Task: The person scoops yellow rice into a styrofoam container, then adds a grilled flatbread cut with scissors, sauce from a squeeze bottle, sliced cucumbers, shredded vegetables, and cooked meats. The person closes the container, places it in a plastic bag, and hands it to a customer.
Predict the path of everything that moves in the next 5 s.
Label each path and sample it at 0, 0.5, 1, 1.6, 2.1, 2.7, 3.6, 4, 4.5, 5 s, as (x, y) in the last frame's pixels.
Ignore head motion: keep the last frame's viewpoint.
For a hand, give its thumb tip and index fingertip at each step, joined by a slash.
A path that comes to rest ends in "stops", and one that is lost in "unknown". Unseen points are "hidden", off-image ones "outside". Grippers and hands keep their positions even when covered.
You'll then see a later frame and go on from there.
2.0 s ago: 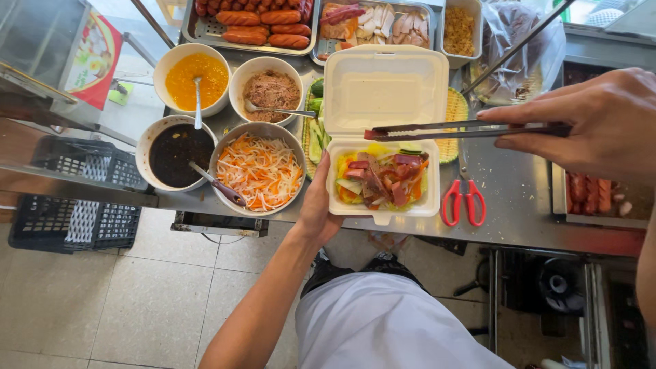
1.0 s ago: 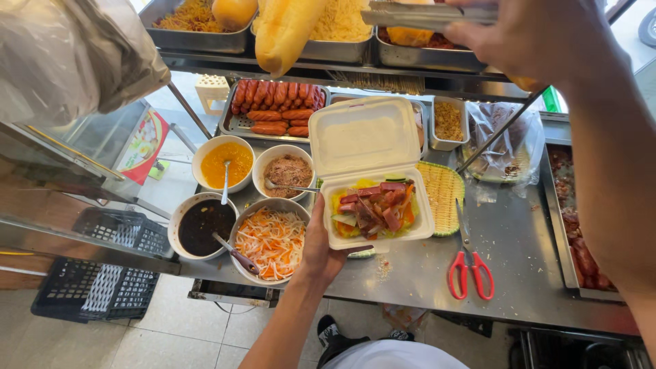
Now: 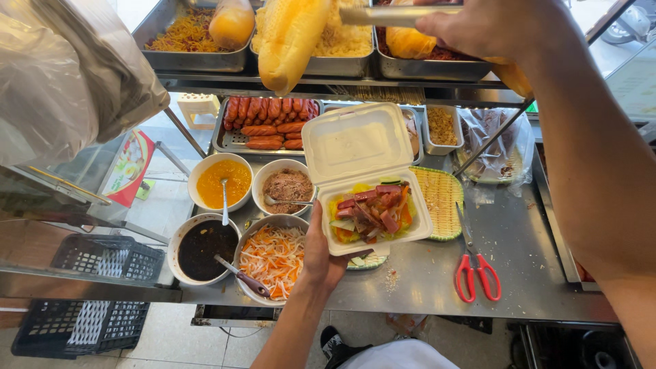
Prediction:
white styrofoam clamshell container with food: (365, 178) (363, 179) (360, 179) (378, 190) (388, 193) (394, 196) (408, 198) (436, 196) (377, 215) (212, 327)
metal tongs: (412, 15) (414, 28) (440, 31) (483, 223) (506, 231) (510, 252) (531, 252) (563, 236) (500, 241) (494, 250)
clump of pale shredded meat floss: hidden hidden hidden (385, 215) (401, 219) (402, 225) (414, 232) (442, 227) (396, 244) (254, 338)
left hand: (316, 203)/(348, 192) (315, 203)/(344, 189) (319, 201)/(350, 189) (353, 216)/(373, 207) (380, 229)/(382, 213) (381, 226)/(384, 214) (363, 214)/(391, 212) (396, 216)/(422, 211) (348, 258)/(369, 233) outside/(211, 349)
right hand: (424, 28)/(438, 23) (421, 45)/(422, 15) (461, 49)/(461, 18) (508, 249)/(494, 212) (540, 265)/(530, 230) (535, 285)/(527, 250) (541, 299)/(546, 260) (573, 282)/(579, 258) (503, 259)/(515, 241) (285, 287)/(270, 253)

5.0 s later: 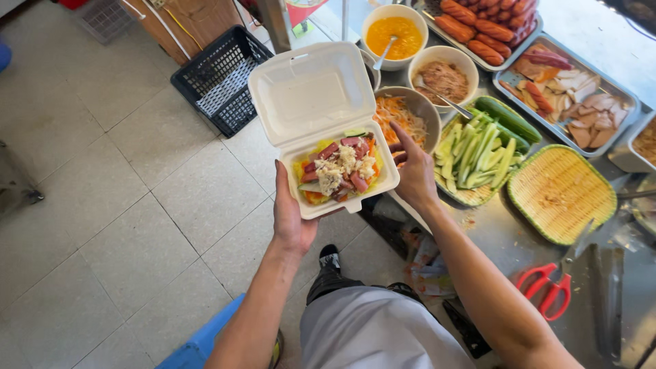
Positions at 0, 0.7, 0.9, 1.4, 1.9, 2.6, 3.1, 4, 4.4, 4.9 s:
white styrofoam clamshell container with food: (323, 133) (284, 130) (290, 132) (306, 127) (343, 87) (337, 89) (341, 86) (343, 86) (330, 126) (316, 133)
sauce ladle with dark handle: (366, 101) (380, 85) (392, 79) (413, 61) (457, 95) (522, 101) (470, 158) (489, 120) (448, 80) (391, 114)
clump of pale shredded meat floss: (342, 167) (303, 162) (309, 163) (325, 158) (360, 119) (359, 118) (359, 126) (360, 113) (338, 161) (322, 179)
left hand: (278, 166)/(309, 150) (245, 160)/(275, 146) (253, 161)/(282, 147) (269, 161)/(295, 145) (306, 124)/(335, 111) (288, 126)/(325, 109) (299, 116)/(336, 101) (293, 118)/(333, 105) (279, 155)/(312, 142) (261, 161)/(298, 150)
right hand: (383, 159)/(392, 124) (397, 99)/(400, 88) (412, 85)/(412, 80) (464, 65)/(454, 65) (553, 108)/(538, 109) (643, 181)/(615, 164) (607, 261)/(589, 227) (584, 185)/(577, 180) (508, 104)/(496, 100) (381, 108)/(383, 97)

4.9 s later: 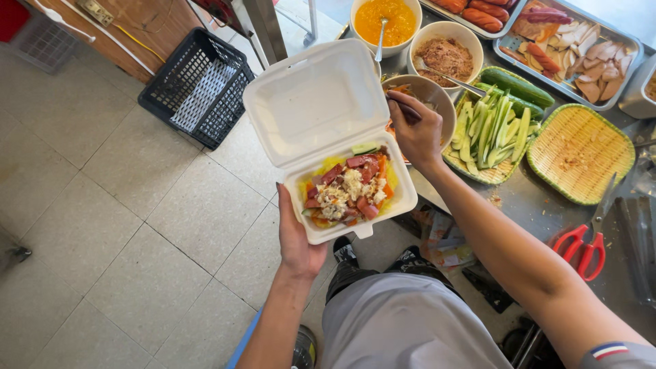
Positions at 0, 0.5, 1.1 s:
white styrofoam clamshell container with food: (330, 146) (459, 155) (553, 168)
sauce ladle with dark handle: (402, 107) (366, 99) (366, 99)
clump of pale shredded meat floss: (346, 193) (447, 202) (533, 206)
left hand: (280, 189)/(314, 167) (388, 161)/(424, 161) (495, 168)/(521, 172)
right hand: (390, 103)/(389, 90) (499, 147)/(487, 140) (609, 261)/(635, 258)

